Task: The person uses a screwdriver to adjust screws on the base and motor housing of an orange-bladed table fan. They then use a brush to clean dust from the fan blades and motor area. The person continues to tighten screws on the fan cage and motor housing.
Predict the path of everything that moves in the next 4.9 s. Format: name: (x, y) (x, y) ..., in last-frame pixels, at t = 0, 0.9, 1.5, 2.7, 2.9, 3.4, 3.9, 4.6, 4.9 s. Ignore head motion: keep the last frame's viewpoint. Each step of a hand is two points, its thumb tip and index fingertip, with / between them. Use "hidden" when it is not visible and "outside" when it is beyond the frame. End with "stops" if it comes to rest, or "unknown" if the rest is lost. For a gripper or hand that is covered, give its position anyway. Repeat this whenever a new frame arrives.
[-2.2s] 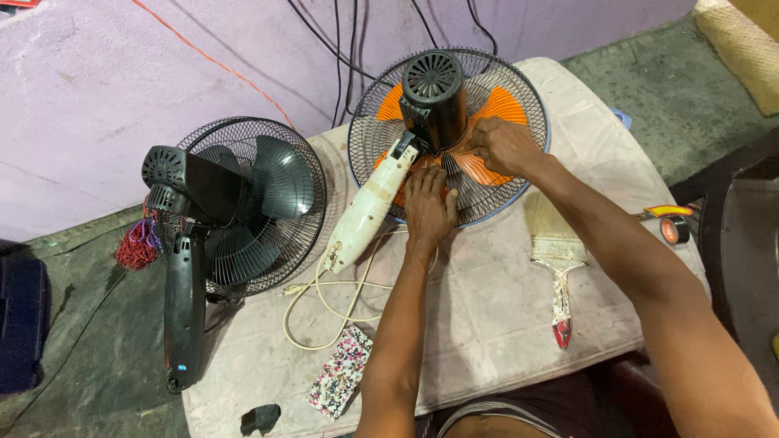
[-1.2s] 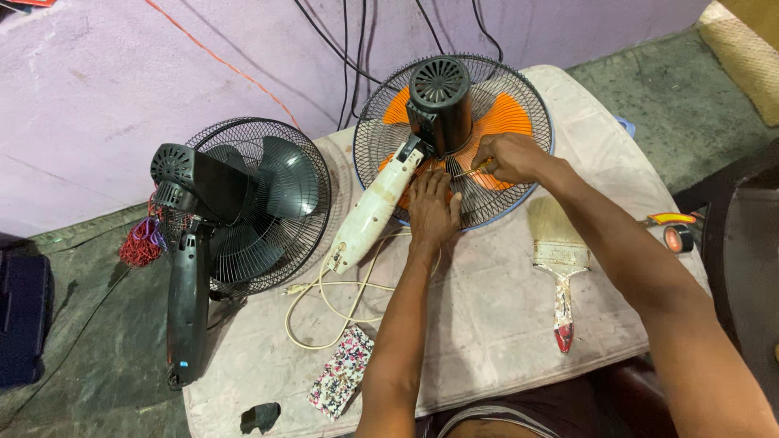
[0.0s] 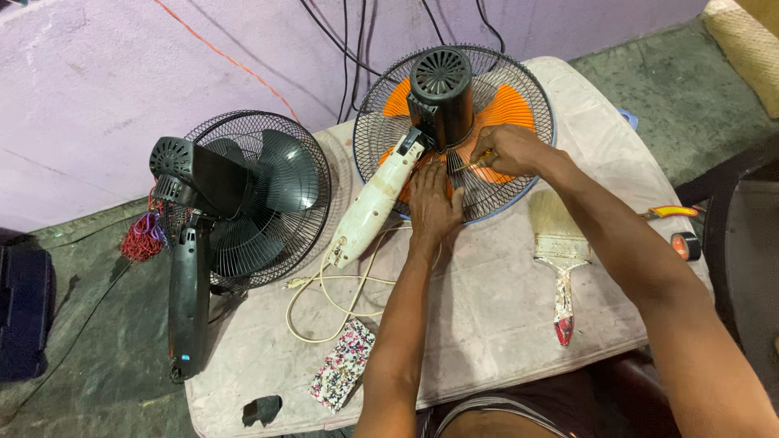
orange-bladed table fan: (437, 141) (438, 141) (440, 140) (440, 143) (442, 142) (442, 149) (447, 154) (434, 148) (429, 152)
yellow-handled screwdriver: (476, 163) (473, 165) (487, 154) (490, 136) (494, 134) (495, 138) (530, 128) (498, 184) (518, 169)
left hand: (461, 189)/(440, 164) (463, 188)/(441, 164) (434, 192)/(432, 180) (411, 155)/(407, 165) (386, 151)/(386, 147) (410, 150)/(395, 123) (427, 176)/(398, 159) (447, 201)/(410, 173) (462, 223)/(419, 181)
right hand: (482, 166)/(473, 161) (483, 169)/(473, 164) (485, 161)/(478, 151) (483, 140)/(493, 133) (483, 140)/(494, 134) (488, 141)/(499, 135) (523, 134)/(521, 143) (486, 200)/(508, 168) (504, 183)/(526, 154)

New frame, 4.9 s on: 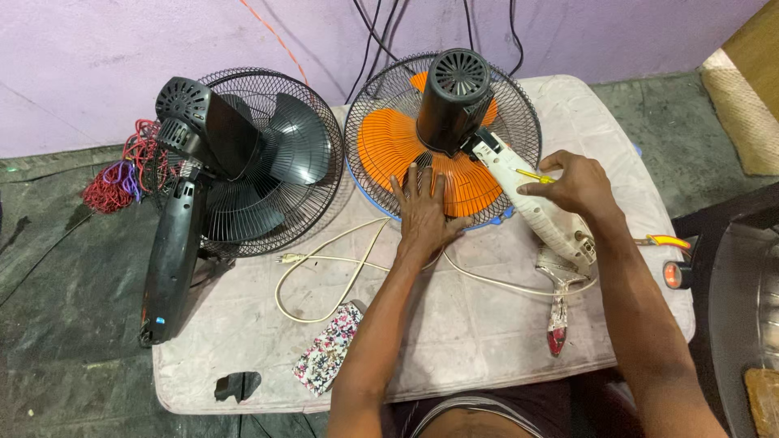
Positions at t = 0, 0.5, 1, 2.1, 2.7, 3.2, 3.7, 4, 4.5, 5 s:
yellow-handled screwdriver: (538, 178) (486, 188) (468, 178) (451, 167) (451, 166) (444, 165) (436, 162) (440, 160) (441, 170) (437, 163)
left hand: (474, 221)/(437, 173) (482, 219)/(441, 173) (446, 181)/(423, 155) (438, 180)/(406, 149) (314, 207)/(363, 172) (313, 219)/(363, 170) (435, 206)/(413, 182) (292, 195)/(333, 157) (280, 269)/(339, 186) (442, 222)/(427, 191)
right hand: (523, 188)/(547, 164) (482, 187)/(486, 178) (465, 181)/(465, 173) (457, 172)/(451, 166) (458, 176)/(455, 165) (452, 173)/(446, 165) (442, 172)/(440, 166) (442, 163)/(440, 158) (441, 176)/(438, 170) (442, 165)/(438, 160)

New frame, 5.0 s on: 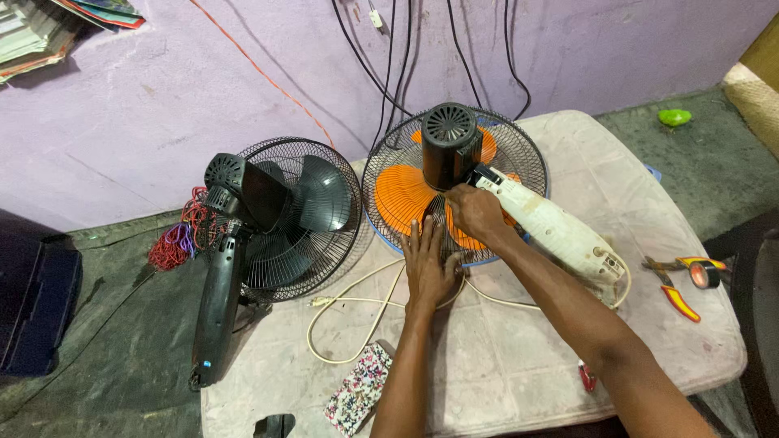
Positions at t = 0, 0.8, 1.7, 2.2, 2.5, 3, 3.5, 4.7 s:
yellow-handled screwdriver: (447, 198) (444, 198) (442, 198) (445, 206) (440, 212) (442, 205) (441, 198) (445, 215)
right hand: (451, 200)/(447, 195) (458, 210)/(448, 200) (453, 209)/(448, 202) (453, 214)/(446, 207) (452, 217)/(442, 213) (449, 210)/(442, 203) (446, 201)/(441, 197) (443, 218)/(438, 209)

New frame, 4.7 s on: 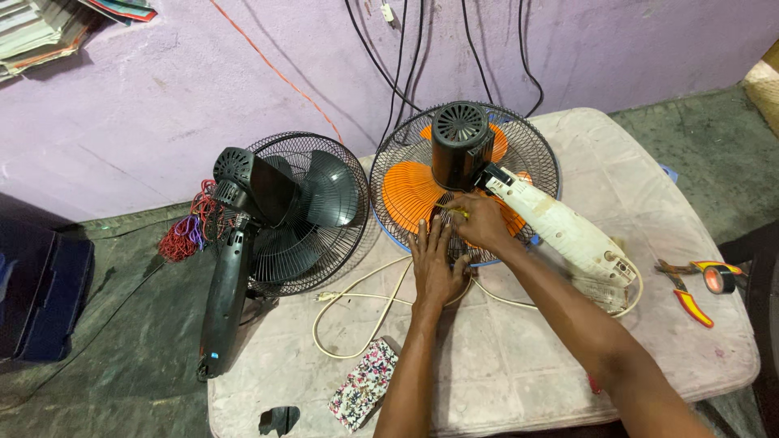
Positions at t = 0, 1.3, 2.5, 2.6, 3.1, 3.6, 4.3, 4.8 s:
yellow-handled screwdriver: (455, 212) (490, 305) (459, 231) stops
left hand: (467, 257)/(448, 224) (408, 179)/(410, 173) (403, 185)/(402, 180) (403, 183)/(402, 181) (406, 181)/(403, 181) (420, 182)/(417, 176) (417, 184)/(411, 176) (427, 181)/(417, 179)
right hand: (453, 214)/(448, 206) (484, 309)/(482, 293) (462, 237)/(459, 217) (465, 239)/(460, 219) stops

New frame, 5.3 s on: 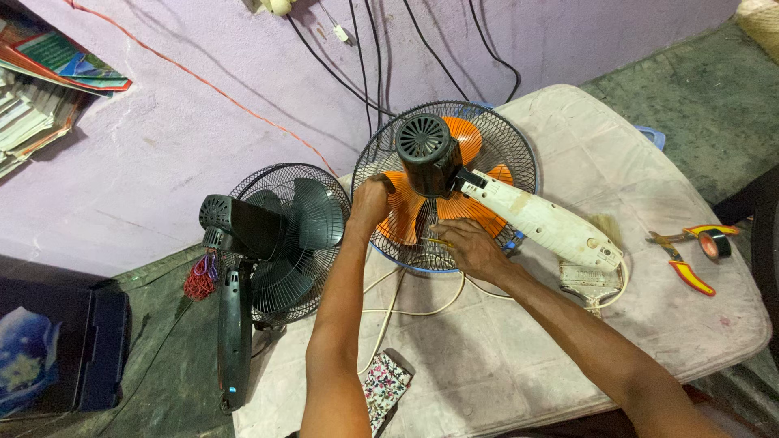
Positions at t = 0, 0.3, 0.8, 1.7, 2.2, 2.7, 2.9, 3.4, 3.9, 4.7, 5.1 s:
left hand: (383, 196)/(391, 190) (386, 203)/(389, 194) (388, 215)/(388, 201) (390, 210)/(385, 196) (386, 209)/(385, 195) (378, 213)/(380, 196) (378, 207)/(382, 192) (381, 212)/(383, 198) (368, 214)/(361, 198) (373, 205)/(368, 180) (372, 185)/(380, 182)

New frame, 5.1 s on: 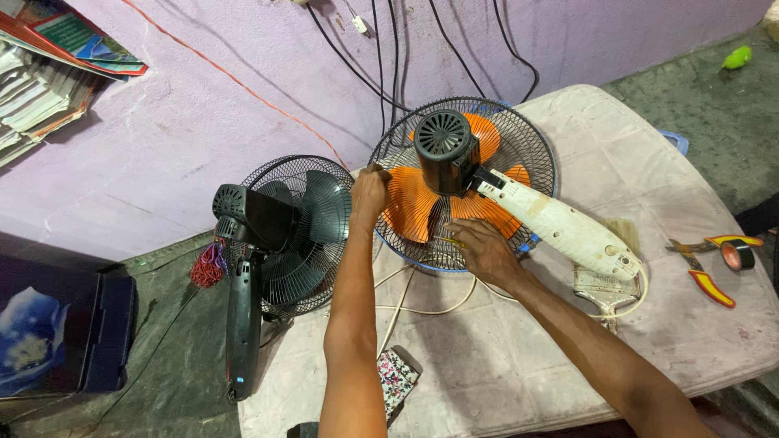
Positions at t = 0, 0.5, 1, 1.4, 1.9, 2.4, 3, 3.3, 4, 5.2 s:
yellow-handled screwdriver: (453, 242) (453, 239) (453, 241) (454, 238) (455, 237) (474, 212) (443, 204) stops
left hand: (384, 180)/(392, 178) (383, 190)/(389, 164) (395, 190)/(391, 172) (389, 180)/(399, 161) (414, 200)/(395, 181) (454, 254)/(423, 232) (462, 258)/(433, 235) stops
right hand: (460, 248)/(454, 238) (461, 247)/(454, 237) (462, 248)/(451, 232) (461, 247)/(455, 237) (464, 245)/(453, 228) (488, 223)/(480, 213) (440, 209)/(440, 200) stops

